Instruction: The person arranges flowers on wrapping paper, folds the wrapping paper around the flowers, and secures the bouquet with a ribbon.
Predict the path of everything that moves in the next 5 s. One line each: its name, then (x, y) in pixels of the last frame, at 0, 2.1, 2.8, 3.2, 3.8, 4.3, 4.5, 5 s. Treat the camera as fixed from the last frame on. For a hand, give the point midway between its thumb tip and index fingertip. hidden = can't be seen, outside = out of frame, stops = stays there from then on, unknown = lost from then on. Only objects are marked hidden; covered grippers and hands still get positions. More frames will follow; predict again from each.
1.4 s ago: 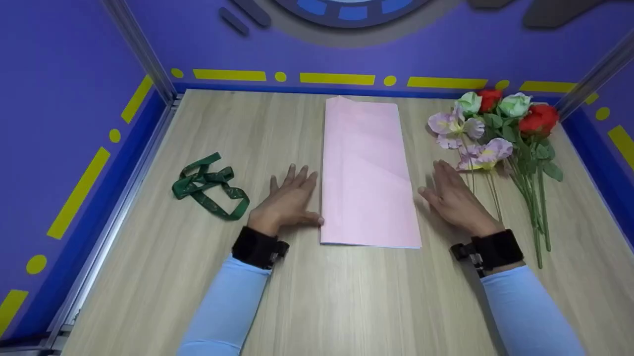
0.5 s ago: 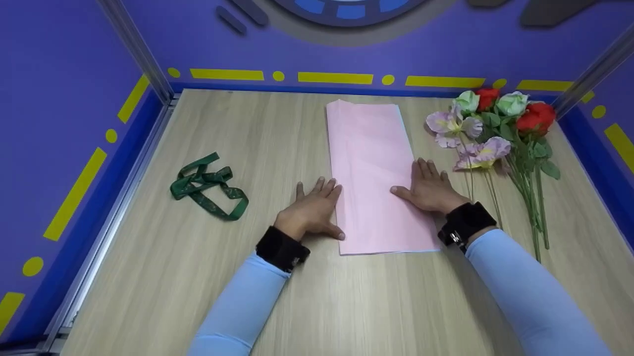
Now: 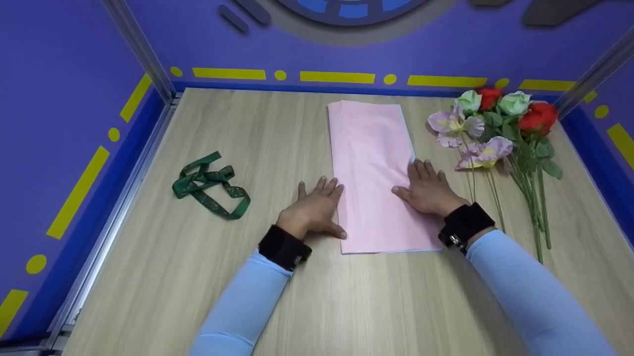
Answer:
pink and blue wrapping paper: (377, 178) (383, 171) (353, 184) (357, 190) (358, 198) stops
right hand: (406, 178) (373, 175) (371, 219) (388, 222) (411, 210) (424, 211) stops

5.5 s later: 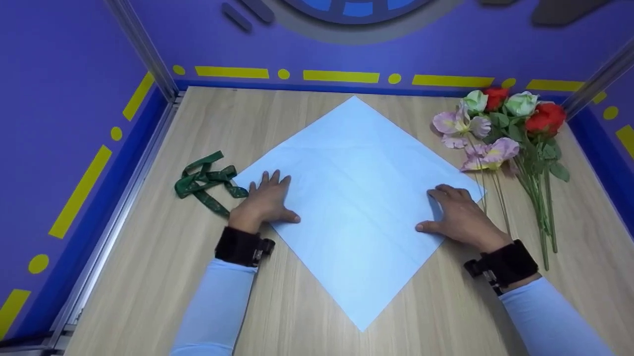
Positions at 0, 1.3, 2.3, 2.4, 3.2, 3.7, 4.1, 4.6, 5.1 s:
large red rose: (543, 151) (543, 151) (543, 151) (543, 151) (542, 150) (533, 121) (451, 116) (383, 124) (362, 128)
right hand: (427, 212) (431, 211) (540, 217) (544, 216) (543, 215) (525, 185) (455, 169) (395, 166) (370, 169)

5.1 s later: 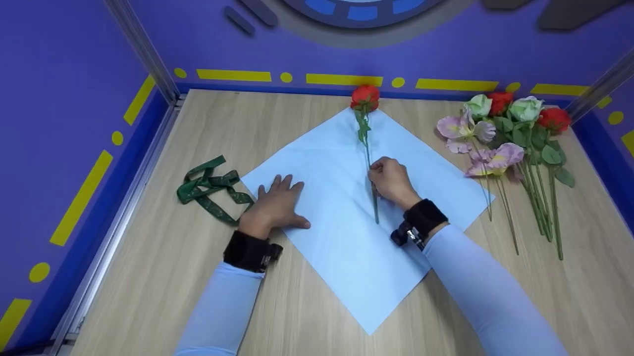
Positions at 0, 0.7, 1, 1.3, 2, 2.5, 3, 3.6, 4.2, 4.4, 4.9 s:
large red rose: (366, 133) (355, 139) (355, 139) (341, 131) stops
left hand: (310, 206) (311, 202) (321, 196) unknown
right hand: (374, 174) (375, 200) (376, 201) (360, 192) (353, 192) (352, 194) (353, 194) (395, 191) (484, 195) (521, 206) (554, 215)

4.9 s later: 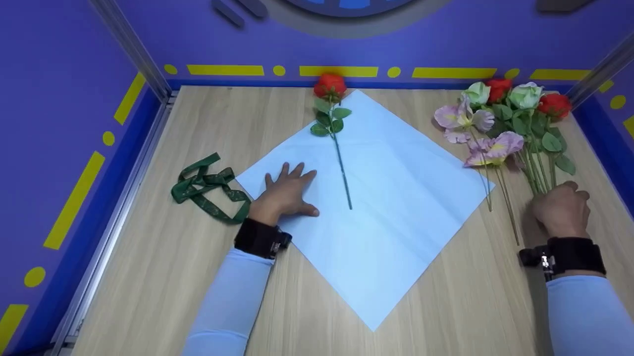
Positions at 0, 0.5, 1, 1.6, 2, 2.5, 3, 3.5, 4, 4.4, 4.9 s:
pale green rose: (532, 132) (522, 131) (533, 113) (402, 104) (367, 119) (357, 125) stops
right hand: (555, 204) (549, 210) (545, 190) (412, 170) (374, 177) (362, 179) (361, 187) (357, 186) (360, 188) (388, 188) (450, 182)

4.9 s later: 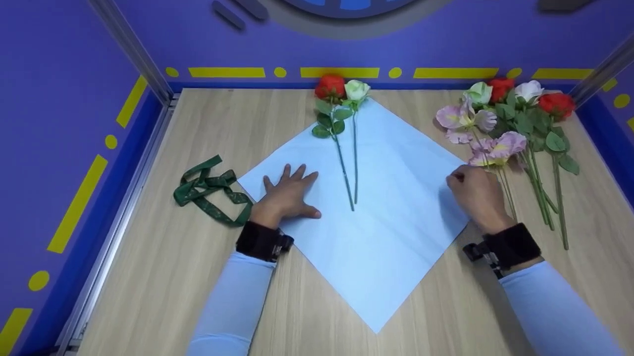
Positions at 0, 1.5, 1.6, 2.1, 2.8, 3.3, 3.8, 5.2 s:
white rose: (530, 132) (528, 132) (528, 132) (535, 128) (487, 87) (397, 110) (375, 126) (365, 126)
right hand: (452, 183) (542, 209) (542, 208) (543, 200) (484, 162) (399, 173) (374, 184) (366, 187)

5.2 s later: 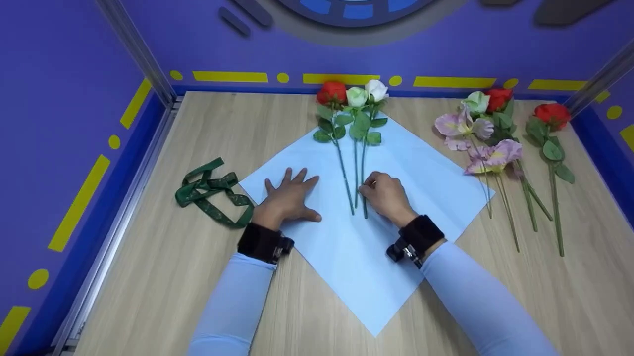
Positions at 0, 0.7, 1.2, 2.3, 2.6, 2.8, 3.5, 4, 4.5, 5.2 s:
small red rose: (506, 133) (506, 133) (506, 133) (506, 133) (507, 132) (512, 131) (493, 90) (416, 121) (388, 131) (385, 131)
right hand: (366, 192) (377, 192) (447, 186) (532, 206) (533, 205) (538, 205) (489, 175) (407, 180) (384, 189) (377, 190)

